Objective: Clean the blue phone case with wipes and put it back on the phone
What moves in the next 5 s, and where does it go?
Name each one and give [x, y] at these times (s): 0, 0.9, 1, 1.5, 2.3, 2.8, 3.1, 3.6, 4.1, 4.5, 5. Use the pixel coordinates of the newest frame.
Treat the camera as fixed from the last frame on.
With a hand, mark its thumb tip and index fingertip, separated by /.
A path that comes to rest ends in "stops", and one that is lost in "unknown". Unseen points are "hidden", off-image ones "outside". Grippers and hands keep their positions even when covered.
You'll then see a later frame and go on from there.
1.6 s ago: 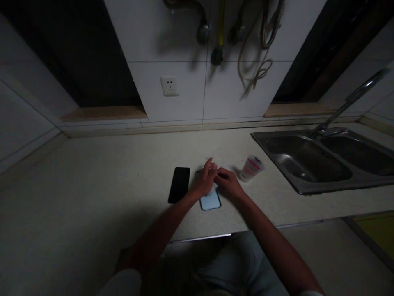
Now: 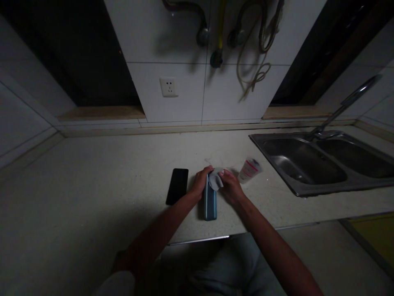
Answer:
light blue phone case: [211, 199] [212, 195] [212, 200] [212, 192] [209, 203] [212, 187] [212, 192] [211, 194] [209, 200] [210, 191] [215, 182]
white wipe: [215, 178] [216, 171] [213, 170] [209, 195] [211, 171] [207, 188] [209, 210] [215, 185] hidden hidden hidden
left hand: [212, 166]/[216, 172] [209, 165]/[219, 167] [208, 166]/[219, 167] [205, 165]/[214, 167] [206, 168]/[216, 167] [207, 167]/[215, 168] [207, 167]/[215, 168] [208, 168]/[216, 169] [207, 167]/[216, 169] [204, 166]/[212, 166] [206, 164]/[213, 163]
right hand: [219, 173]/[217, 175] [214, 179]/[214, 181] [209, 182]/[208, 182] [209, 210]/[207, 214] [201, 194]/[204, 177] [202, 209]/[199, 195] [211, 225]/[204, 221] [224, 199]/[213, 189] [209, 184]/[199, 180] [209, 222]/[205, 206] [226, 197]/[227, 188]

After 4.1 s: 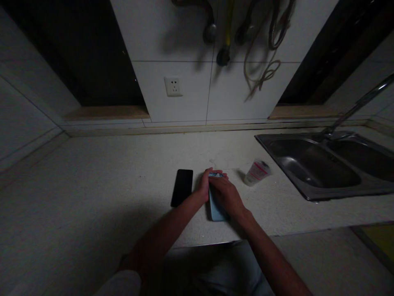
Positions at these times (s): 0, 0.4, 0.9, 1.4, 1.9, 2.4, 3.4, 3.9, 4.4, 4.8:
light blue phone case: [215, 202] [216, 193] [222, 184] [219, 189] [217, 195] [217, 202] [217, 202] [221, 191] stops
white wipe: hidden hidden hidden [247, 184] [214, 171] [213, 171] [212, 170] [228, 205] [235, 205] [242, 204]
right hand: [215, 186]/[205, 181] [216, 226]/[211, 209] [234, 200]/[234, 191] [253, 192]/[257, 184] [218, 182]/[212, 170] [212, 181]/[205, 177] [213, 183]/[205, 181] [236, 214]/[223, 215] [216, 185]/[206, 183] [234, 208]/[227, 204]

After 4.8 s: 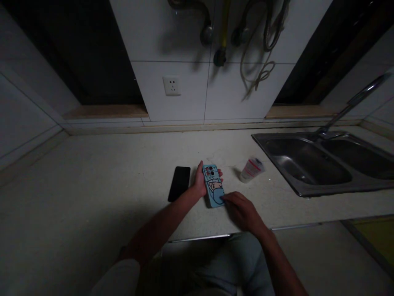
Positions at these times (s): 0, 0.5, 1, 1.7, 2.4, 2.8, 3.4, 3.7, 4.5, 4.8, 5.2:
light blue phone case: [214, 186] [217, 185] [227, 194] [224, 183] stops
smartphone with white back: [179, 183] [179, 183] [179, 183] [182, 185] [203, 176] [203, 175] [202, 173] [204, 176] [207, 177] [205, 177] [206, 180]
white wipe: [236, 200] [243, 199] [241, 196] [248, 201] [249, 200] [227, 164] [202, 178] [210, 170] [208, 184] [210, 162] [206, 169]
left hand: [202, 163]/[216, 166] [229, 172]/[212, 160] [242, 180]/[229, 164] [190, 185]/[180, 175] [205, 169]/[211, 166] [194, 160]/[210, 163] [190, 161]/[210, 164] [196, 162]/[212, 165] [197, 163]/[215, 166] [197, 163]/[212, 165] [196, 162]/[211, 163]
right hand: [228, 204]/[221, 200] [243, 191]/[243, 186] [249, 193]/[249, 188] [255, 194]/[255, 193] [254, 194]/[255, 194] [229, 163]/[227, 160] [198, 196]/[193, 184] [203, 188]/[205, 172] [206, 203]/[204, 184] [206, 174]/[208, 158] [200, 163]/[195, 158]

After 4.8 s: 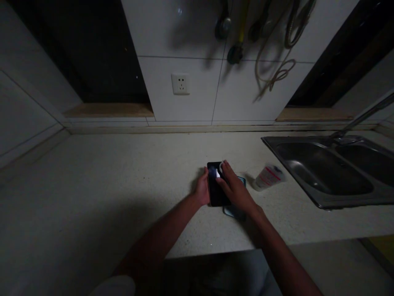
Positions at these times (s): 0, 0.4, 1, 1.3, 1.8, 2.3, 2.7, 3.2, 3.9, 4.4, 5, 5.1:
smartphone with white back: [217, 184] [217, 187] [213, 177] [212, 178] [215, 184] [221, 194] [217, 182] [215, 185] [219, 182] [225, 178] [210, 184] [210, 184]
white wipe: [222, 168] [218, 175] [211, 188] [212, 197] [224, 210] [216, 198] [210, 189] [213, 192] [217, 195] [237, 191] [222, 205] [223, 203]
left hand: [207, 168]/[223, 170] [206, 167]/[223, 168] [201, 166]/[217, 167] [204, 165]/[216, 170] [210, 170]/[215, 169] [204, 164]/[223, 168] [203, 164]/[223, 168] [204, 166]/[221, 168] [201, 167]/[219, 167] [212, 167]/[219, 172] [205, 166]/[214, 164] [204, 166]/[214, 164]
right hand: [218, 181]/[220, 163] [211, 169]/[204, 163] [217, 205]/[201, 199] [224, 212]/[208, 206] [231, 200]/[224, 192] [219, 167]/[215, 161] [211, 211]/[203, 199] [215, 194]/[216, 176] [220, 212]/[208, 203] [235, 196]/[232, 186] [220, 202]/[218, 203] [218, 203]/[218, 203]

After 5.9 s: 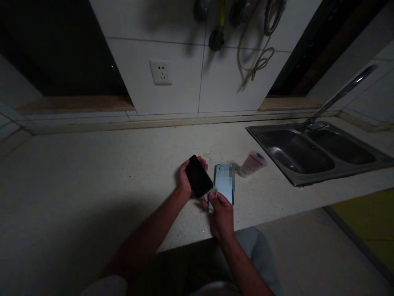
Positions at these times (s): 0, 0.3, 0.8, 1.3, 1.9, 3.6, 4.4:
light blue phone case: [224, 183] [224, 183] [224, 183] [221, 184] [210, 182] [201, 202] [203, 176]
white wipe: [211, 200] [204, 204] [208, 202] [209, 186] [211, 172] [223, 170] [223, 170]
left hand: [190, 160]/[198, 155] [190, 161]/[197, 156] [194, 160]/[201, 158] [198, 161]/[205, 161] [202, 162]/[205, 166] [199, 167]/[195, 159] [192, 154]/[195, 157]
right hand: [209, 193]/[206, 194] [202, 196]/[201, 199] [206, 196]/[205, 202] [227, 182]/[226, 180] [215, 179]/[208, 176] [201, 187]/[204, 181] [205, 184]/[207, 172]

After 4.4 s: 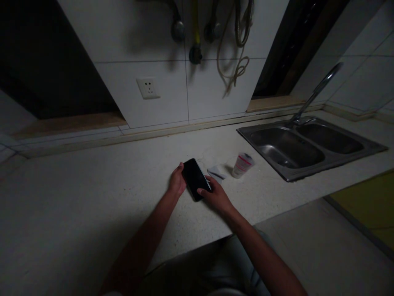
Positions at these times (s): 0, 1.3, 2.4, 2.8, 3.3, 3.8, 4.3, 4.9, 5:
left hand: [184, 161]/[188, 164] [186, 169]/[186, 171] [176, 166]/[179, 168] [181, 165]/[182, 170] [197, 178]/[185, 176] [191, 170]/[191, 171] [184, 166]/[196, 166] [181, 163]/[194, 167] [180, 163]/[195, 165]
right hand: [199, 190]/[201, 178] [196, 188]/[198, 183] [221, 185]/[218, 188] [230, 189]/[227, 189] stops

